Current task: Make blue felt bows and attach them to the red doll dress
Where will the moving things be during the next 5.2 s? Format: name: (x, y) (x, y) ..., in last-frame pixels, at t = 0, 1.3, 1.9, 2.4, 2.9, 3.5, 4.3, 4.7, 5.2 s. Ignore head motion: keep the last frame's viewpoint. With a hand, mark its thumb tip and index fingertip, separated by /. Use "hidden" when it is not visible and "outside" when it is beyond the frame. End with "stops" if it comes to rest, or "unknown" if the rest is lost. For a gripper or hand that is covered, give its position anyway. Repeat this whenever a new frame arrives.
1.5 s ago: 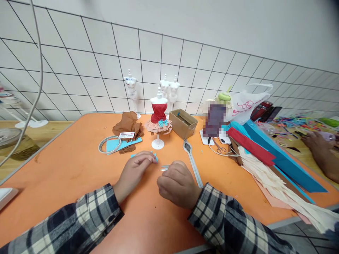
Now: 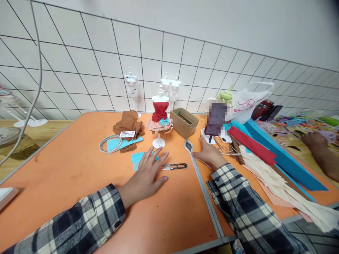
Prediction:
left hand: (165, 175)/(169, 154) (159, 161)/(160, 169) (157, 162)/(160, 170) (157, 161)/(162, 166) (162, 166)/(165, 174) (155, 156)/(162, 162) (153, 153)/(163, 162) (157, 157)/(161, 156) (153, 153)/(151, 148)
right hand: (193, 152)/(201, 134) (169, 171)/(159, 161) (166, 172)/(157, 160) (167, 166)/(158, 157) (166, 168)/(175, 142) (194, 120)/(204, 107) (191, 120)/(195, 108) (172, 153)/(164, 139) (177, 163)/(159, 153)

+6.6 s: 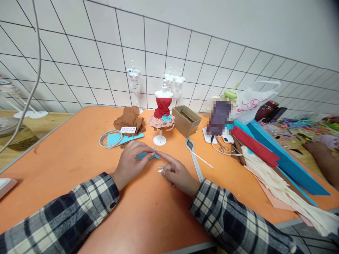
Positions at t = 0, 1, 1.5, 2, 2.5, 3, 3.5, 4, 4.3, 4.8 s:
blue felt bow: (154, 155) (154, 155) (154, 155) (154, 155) (154, 155) (154, 155) (154, 155) (160, 155) (160, 162) (162, 161)
small blue felt bow: (157, 157) (157, 157) (157, 157) (157, 157) (157, 157) (157, 157) (157, 157) (164, 159) (166, 160) (167, 160)
left hand: (153, 152)/(153, 152) (156, 158)/(162, 152) (159, 164)/(168, 156) (156, 161)/(165, 155) (158, 163)/(167, 154) (155, 160)/(167, 158) (156, 159)/(150, 155) (157, 160)/(157, 160) (160, 166)/(163, 157) (161, 160)/(160, 164)
right hand: (161, 173)/(157, 152) (168, 158)/(162, 153) (168, 155)/(168, 157) (168, 155)/(166, 158) (168, 155)/(165, 155) (165, 159)/(166, 161) (167, 158)/(165, 147) (165, 160)/(180, 139) (165, 162)/(181, 138) (166, 161)/(182, 135)

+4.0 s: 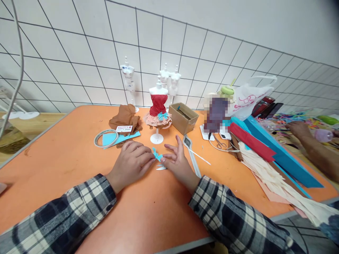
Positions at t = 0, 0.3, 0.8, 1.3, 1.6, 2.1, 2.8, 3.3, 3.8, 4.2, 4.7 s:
blue felt bow: (156, 154) (156, 160) (158, 160) (153, 154) (153, 157) (156, 160) (156, 164) (156, 165) (157, 163) (158, 158) (159, 157)
left hand: (153, 159)/(154, 159) (157, 165)/(160, 156) (158, 159)/(157, 163) (156, 155)/(154, 159) (155, 156)/(157, 159) (154, 157)/(160, 160) (154, 163)/(157, 162) (152, 165)/(155, 164) (151, 165)/(154, 164) (157, 160)/(156, 161) (157, 158)/(156, 159)
right hand: (161, 159)/(177, 137) (162, 161)/(178, 136) (163, 160)/(178, 133) (162, 164)/(158, 156) (162, 162)/(158, 159) (164, 160)/(161, 160) (164, 163)/(158, 163) (161, 164)/(158, 164) (161, 162)/(158, 152) (163, 158)/(163, 159) (163, 159)/(163, 153)

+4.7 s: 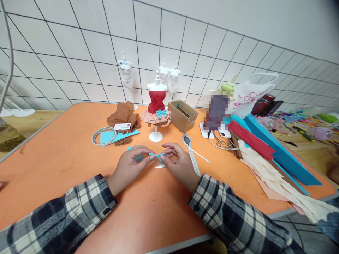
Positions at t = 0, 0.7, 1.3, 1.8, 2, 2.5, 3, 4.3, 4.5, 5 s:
blue felt bow: (157, 155) (155, 162) (157, 155) (156, 154) (156, 156) (157, 157) (156, 155) (157, 161) (157, 160) (162, 146)
left hand: (155, 156)/(155, 157) (152, 160)/(155, 159) (156, 157)/(155, 152) (162, 159)/(160, 161) (161, 159)/(159, 163) (162, 161)/(162, 161) (162, 159)/(162, 161) (153, 158)/(155, 161) (153, 158)/(155, 160) (150, 150)/(149, 142)
right hand: (161, 157)/(161, 151) (162, 160)/(159, 161) (160, 157)/(162, 156) (160, 155)/(162, 156) (161, 156)/(162, 156) (162, 154)/(164, 157) (161, 154)/(162, 152) (159, 164)/(159, 161) (159, 164)/(160, 157) (164, 145)/(165, 145)

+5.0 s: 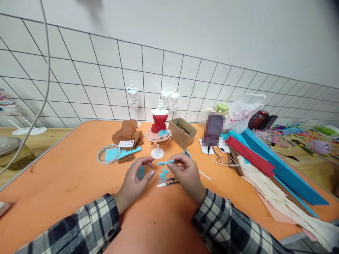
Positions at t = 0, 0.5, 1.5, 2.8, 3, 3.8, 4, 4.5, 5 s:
blue felt bow: (165, 163) (162, 131) (163, 133) (170, 135) (168, 134) (164, 132) stops
white tape strip: (204, 175) hidden hidden hidden hidden hidden hidden hidden (185, 159)
left hand: (154, 168)/(153, 159) (160, 152)/(158, 149) (160, 150)/(162, 151) (160, 153)/(162, 155) (159, 152)/(161, 154) (140, 158)/(141, 155) (140, 164)/(142, 158) (143, 163)/(145, 158) (147, 166)/(148, 163)
right hand: (167, 164)/(168, 163) (165, 129)/(166, 130) (166, 129)/(168, 129) (163, 135)/(173, 133) (161, 137)/(173, 133) (185, 157)/(184, 159) (199, 159)/(198, 162) (196, 167)/(197, 168) (188, 165)/(188, 166)

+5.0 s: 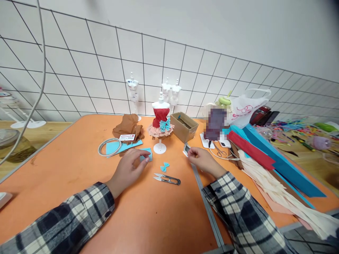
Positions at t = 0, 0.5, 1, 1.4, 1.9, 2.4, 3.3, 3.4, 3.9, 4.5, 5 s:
white tape strip: (186, 152) (161, 174) (163, 169) (234, 159) hidden hidden hidden hidden hidden hidden hidden
left hand: (148, 159)/(149, 156) (162, 168)/(164, 167) (160, 170)/(163, 171) (157, 167)/(161, 168) (165, 187)/(172, 188) (168, 199)/(174, 201) (168, 196)/(175, 200) stops
right hand: (189, 158)/(189, 160) (160, 171)/(162, 170) (165, 170)/(163, 162) (201, 155)/(201, 153) (198, 157)/(197, 158) (163, 154)/(162, 153) (165, 158)/(163, 159) (166, 158)/(164, 159) (166, 157)/(160, 150) (157, 156)/(151, 153) (161, 157)/(154, 147)

